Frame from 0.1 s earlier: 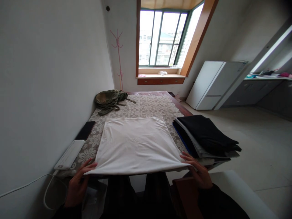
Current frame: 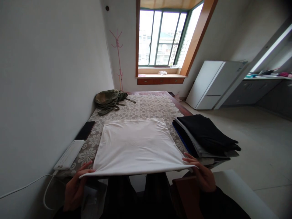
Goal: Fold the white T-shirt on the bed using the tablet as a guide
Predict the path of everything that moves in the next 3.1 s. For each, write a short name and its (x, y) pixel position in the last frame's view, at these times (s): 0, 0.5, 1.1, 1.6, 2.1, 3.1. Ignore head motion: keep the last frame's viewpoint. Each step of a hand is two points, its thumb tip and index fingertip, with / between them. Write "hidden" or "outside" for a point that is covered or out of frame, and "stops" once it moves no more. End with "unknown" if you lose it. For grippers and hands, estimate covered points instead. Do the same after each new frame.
white T-shirt: (136, 147) (136, 143) (134, 139) stops
left hand: (86, 177)/(91, 174) (94, 132)/(95, 135) (105, 127)/(103, 128) stops
right hand: (192, 168)/(186, 166) (176, 124)/(173, 128) (163, 124)/(164, 125) stops

